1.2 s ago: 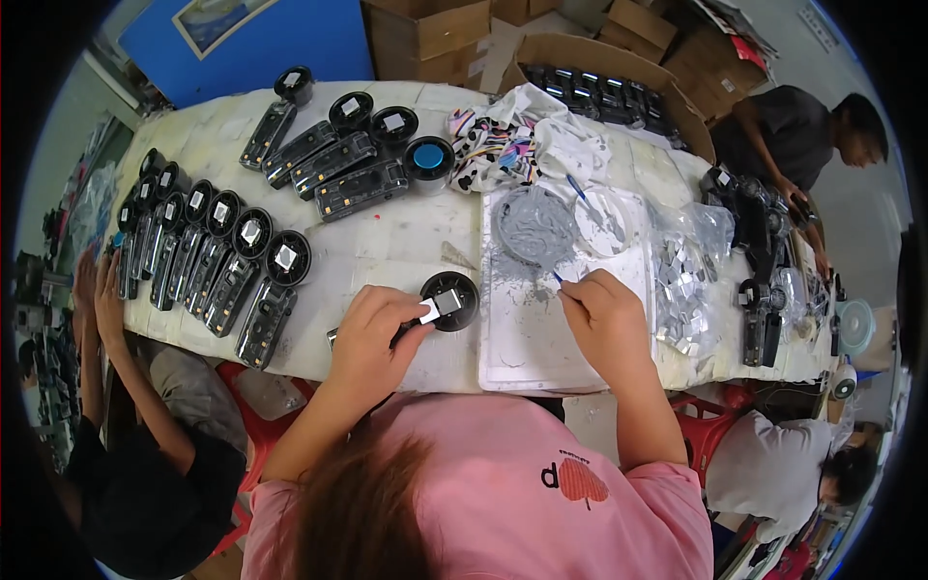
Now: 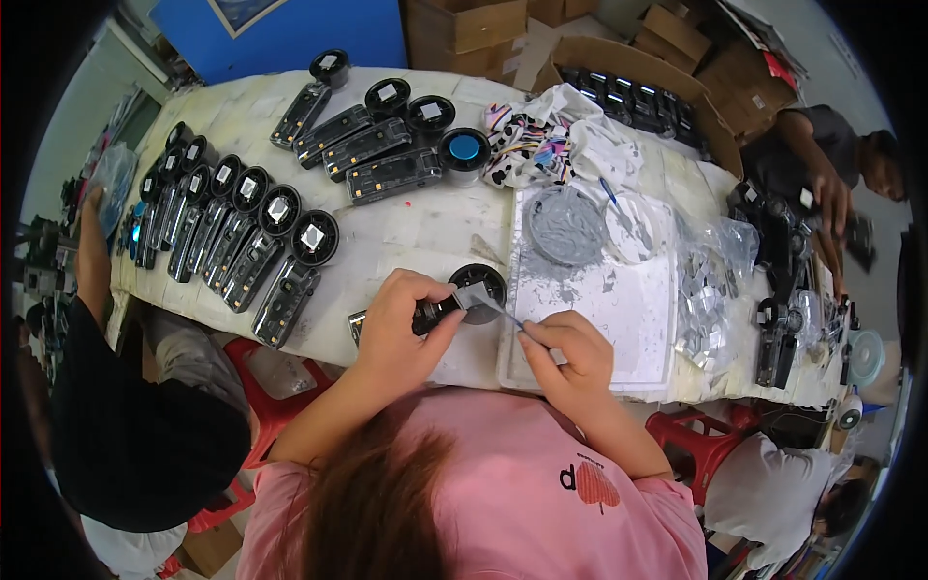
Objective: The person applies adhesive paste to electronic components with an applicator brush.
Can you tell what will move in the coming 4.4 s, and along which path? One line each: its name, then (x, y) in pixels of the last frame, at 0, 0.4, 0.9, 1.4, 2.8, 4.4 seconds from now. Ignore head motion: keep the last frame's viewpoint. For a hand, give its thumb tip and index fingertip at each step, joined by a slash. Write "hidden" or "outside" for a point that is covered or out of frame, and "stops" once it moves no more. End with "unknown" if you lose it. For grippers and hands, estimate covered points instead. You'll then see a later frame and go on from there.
black round-headed device housing: (455, 302) (453, 303) (468, 298) (456, 301) (342, 260) (354, 265)
black round-headed device housing: hidden hidden hidden hidden (760, 286) (459, 300)
blue applicator brush: (510, 318) (498, 336) (593, 277) (583, 285) (590, 267) (590, 267)
small white square plate: (465, 297) (459, 300) (468, 297) (477, 293) (361, 242) (369, 244)
left hand: (453, 316)/(439, 294) (442, 318)/(430, 296) (473, 313)/(485, 297) (448, 328)/(449, 283) (342, 274)/(317, 234) (452, 335)/(480, 271)
right hand: (523, 337)/(528, 329) (516, 357)/(515, 347) (596, 293)/(601, 286) (593, 299)/(592, 292) (744, 296)/(765, 290) (685, 287)/(684, 289)

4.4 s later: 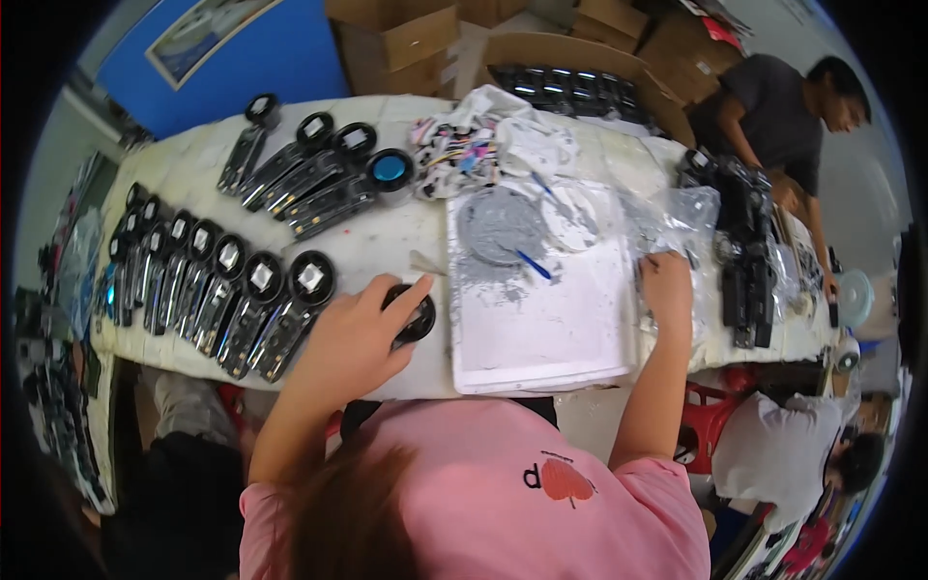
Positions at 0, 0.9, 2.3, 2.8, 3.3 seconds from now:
blue applicator brush: (531, 262) (531, 262) (540, 263) (542, 259) (549, 265)
left hand: (405, 351)/(421, 285) (399, 341)/(395, 331) (394, 339)/(394, 310) (394, 340)/(392, 310) (385, 351)/(384, 320)
right hand: (644, 264)/(643, 267) (423, 315)/(416, 307) (554, 284)/(561, 264) (547, 275)/(551, 263) (558, 270)/(553, 267)

